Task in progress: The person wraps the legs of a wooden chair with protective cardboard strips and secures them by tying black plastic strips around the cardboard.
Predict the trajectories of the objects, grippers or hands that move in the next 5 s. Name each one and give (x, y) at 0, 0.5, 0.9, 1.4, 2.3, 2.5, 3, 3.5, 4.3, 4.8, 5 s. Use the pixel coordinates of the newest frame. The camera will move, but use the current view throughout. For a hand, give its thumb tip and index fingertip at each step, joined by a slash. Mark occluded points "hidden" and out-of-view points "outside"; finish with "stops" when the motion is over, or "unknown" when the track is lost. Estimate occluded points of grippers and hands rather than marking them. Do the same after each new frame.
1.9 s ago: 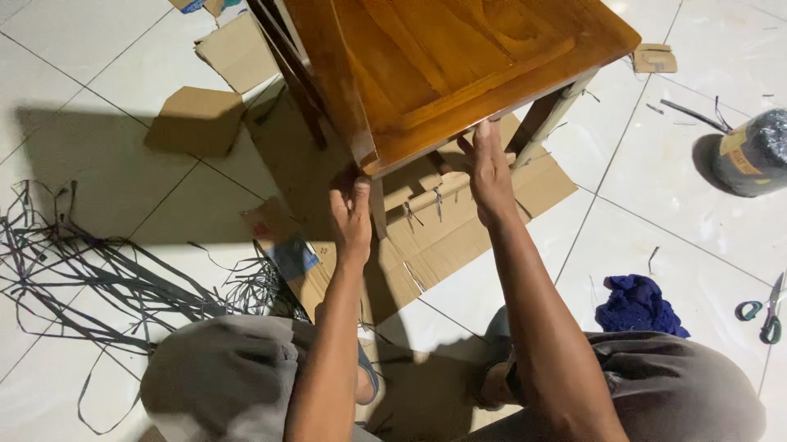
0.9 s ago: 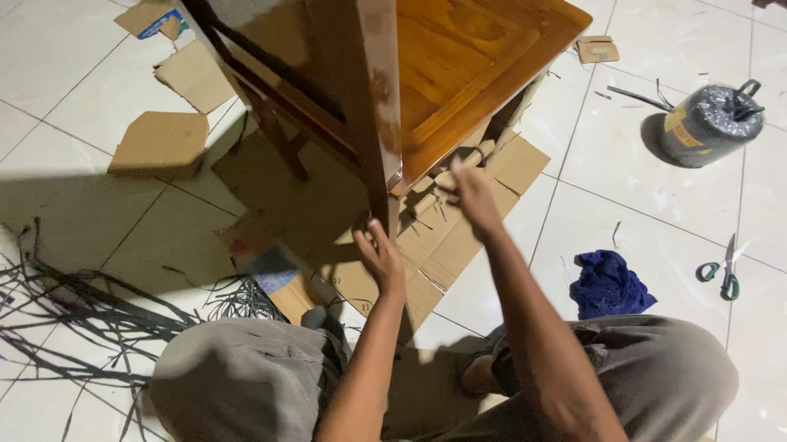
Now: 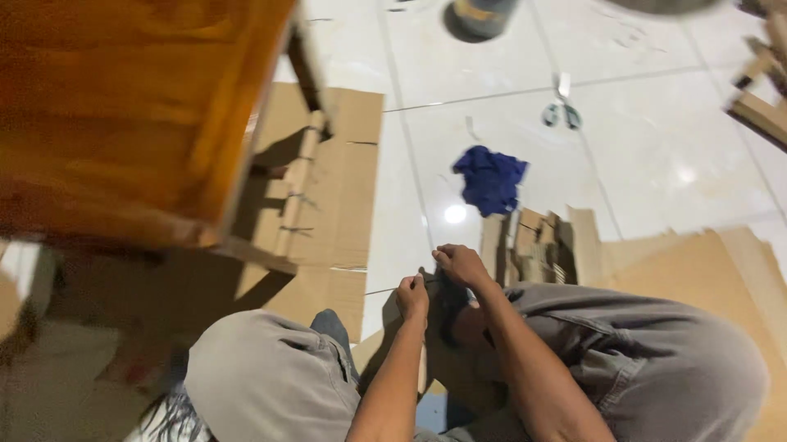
corrugated cardboard strip: (493, 246) (493, 246) (498, 254) (525, 206) (483, 233) (480, 230) (471, 235) (462, 262) (447, 230) (384, 222) (353, 217)
left hand: (418, 275)/(422, 282) (450, 279)/(452, 283) (447, 279)/(449, 283) (503, 229)/(495, 220) (477, 252)/(485, 256) (467, 251)/(475, 255) (469, 243)/(482, 245) (453, 223)/(471, 241) (427, 222)/(438, 204) (360, 232)/(349, 226) (349, 236)/(330, 219)
right hand: (436, 255)/(438, 252) (495, 283)/(497, 281) (506, 282)/(507, 273) (547, 201)/(551, 192) (526, 190)/(508, 190) (541, 175)/(530, 183) (572, 172)/(559, 189) (562, 191)/(583, 163) (472, 230)/(455, 194) (405, 206)/(392, 199) (371, 198)/(358, 197)

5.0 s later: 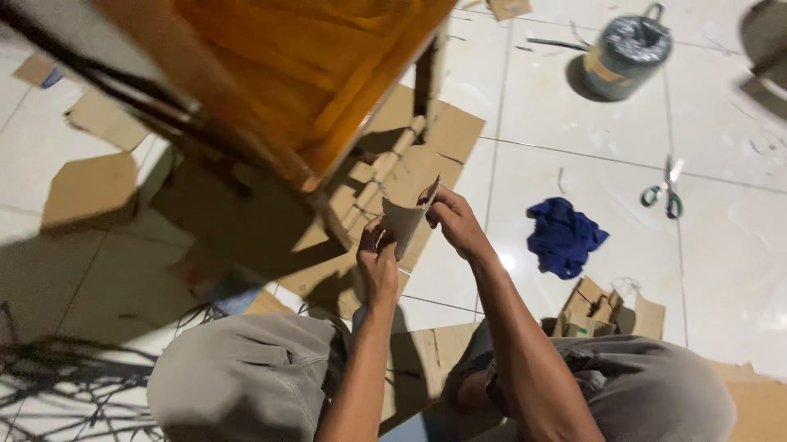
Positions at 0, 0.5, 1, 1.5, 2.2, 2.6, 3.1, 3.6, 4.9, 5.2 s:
corrugated cardboard strip: (407, 221) (349, 223) (336, 212) (331, 207) (330, 201) (326, 197) (329, 196) (319, 205) stops
black plastic tie strip: hidden hidden hidden hidden hidden hidden hidden hidden (350, 268) (398, 253)
left hand: (397, 238)/(386, 215) (339, 237)/(335, 237) (326, 229)/(320, 228) (338, 217)/(326, 219) (351, 199)/(340, 185) (350, 189)/(336, 182) (347, 199)/(325, 181) (340, 212)/(296, 188) (331, 209)/(305, 194) (328, 210)/(305, 195)
right hand: (432, 210)/(420, 205) (370, 216)/(361, 207) (344, 207)/(346, 188) (332, 217)/(340, 184) (341, 228)/(342, 201) (336, 221)/(337, 205) (335, 225)/(347, 215) (316, 231)/(332, 195) (359, 269)/(359, 267) (412, 258)/(419, 254)

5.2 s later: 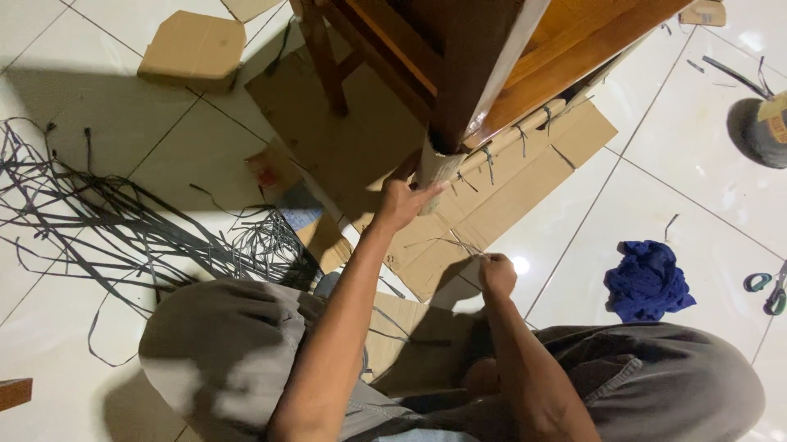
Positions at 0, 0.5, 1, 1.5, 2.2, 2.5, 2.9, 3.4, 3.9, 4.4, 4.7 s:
black plastic tie strip: (465, 247) (452, 246) (439, 248) (505, 207) (458, 180) (449, 179) (435, 183) (430, 180) (444, 187) stops
left hand: (445, 186)/(421, 158) (459, 184)/(427, 155) (462, 177)/(429, 149) (454, 185)/(430, 153) (440, 189)/(430, 160) (408, 172)/(415, 179) (433, 141)/(417, 140) (405, 183)/(403, 184) (438, 183)/(435, 188) (452, 183)/(445, 189) (457, 183)/(447, 187)
right hand: (479, 258)/(486, 257) (462, 260)/(471, 256) (445, 254)/(445, 258) (523, 183)/(514, 183) (438, 176)/(456, 173) (432, 172)/(454, 181) (433, 177)/(458, 184) (441, 177)/(453, 178) (450, 188)/(465, 173) (458, 185)/(467, 176) (463, 193)/(464, 178)

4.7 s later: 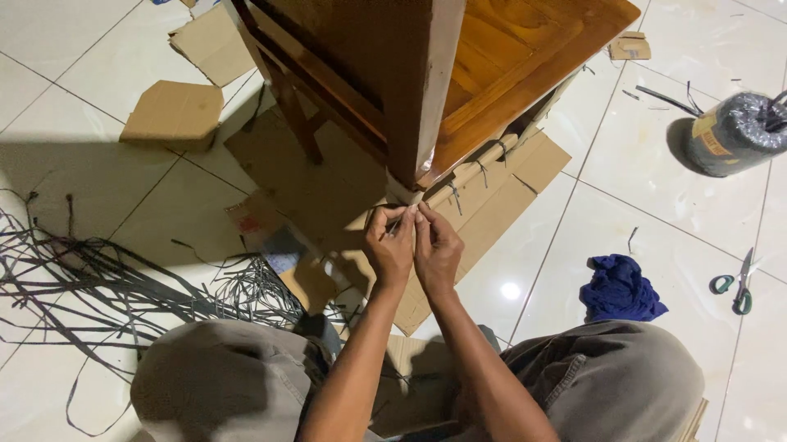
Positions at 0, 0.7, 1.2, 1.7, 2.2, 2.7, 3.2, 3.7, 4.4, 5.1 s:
left hand: (415, 209)/(407, 214) (415, 224)/(414, 224) (414, 228)/(412, 225) (411, 238)/(410, 229) (411, 237)/(412, 229) (403, 222)/(404, 221) (407, 220)/(407, 220) (408, 214)/(405, 223) (410, 213)/(406, 218) (413, 220)/(411, 218)
right hand: (421, 218)/(421, 205) (419, 236)/(412, 235) (432, 227)/(427, 231) (407, 216)/(411, 219) (418, 222)/(419, 224) (416, 226)/(410, 217) (412, 224)/(413, 224) (413, 223)/(413, 224) (413, 227)/(410, 221) (415, 225)/(414, 226)

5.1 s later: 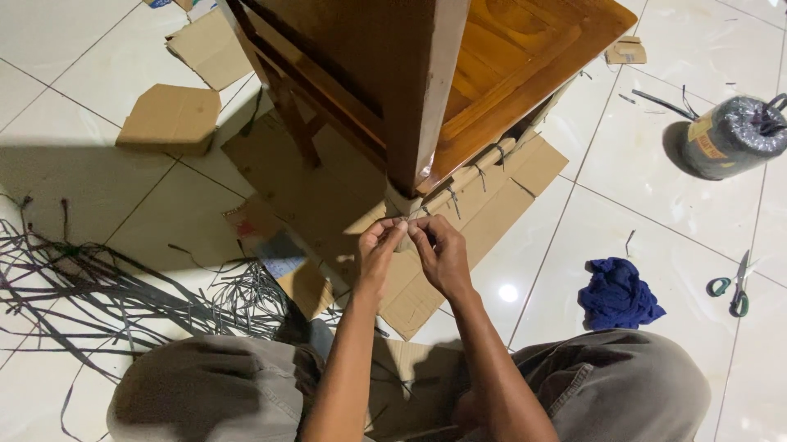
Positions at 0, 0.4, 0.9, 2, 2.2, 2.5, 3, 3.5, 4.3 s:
left hand: (409, 223)/(407, 222) (406, 221)/(405, 222) (402, 222)/(405, 221) (376, 218)/(377, 219) (375, 216)/(369, 218) (376, 217)/(364, 221) (368, 213)/(358, 214) (383, 221)/(386, 227) (400, 221)/(402, 222)
right hand: (410, 228)/(409, 230) (411, 227)/(410, 232) (413, 226)/(411, 233) (419, 227)/(419, 221) (422, 226)/(421, 223) (428, 222)/(427, 223) (428, 220)/(425, 225) (405, 226)/(398, 218) (411, 223)/(410, 223)

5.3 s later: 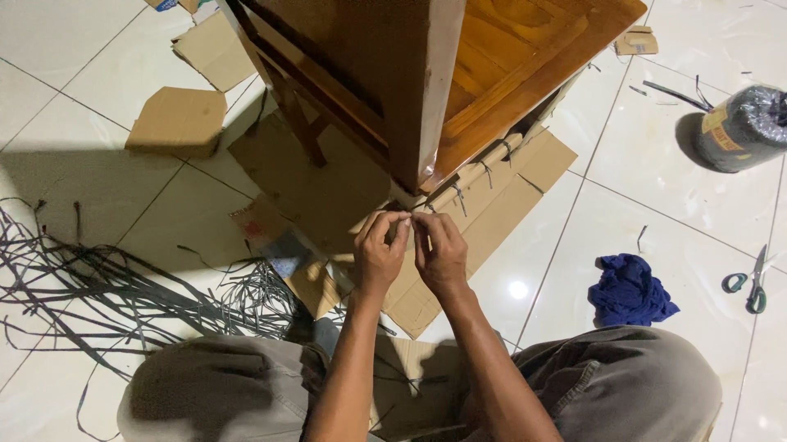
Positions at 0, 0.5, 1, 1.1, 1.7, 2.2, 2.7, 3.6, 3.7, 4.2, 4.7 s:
left hand: (405, 219)/(408, 218) (407, 221)/(406, 218) (396, 214)/(395, 216) (393, 213)/(393, 214) (396, 213)/(391, 216) (392, 214)/(389, 211) (414, 231)/(389, 213) (411, 229)/(386, 207) (385, 229)/(372, 226) (341, 282)/(339, 281) (326, 296)/(326, 299)
right hand: (416, 223)/(411, 216) (416, 222)/(409, 219) (420, 221)/(418, 217) (423, 220)/(421, 217) (423, 224)/(424, 219) (427, 228)/(426, 227) (423, 243)/(424, 241) (419, 298)/(418, 291) (417, 298)/(415, 293) (386, 314)/(384, 307) (377, 315)/(379, 307)

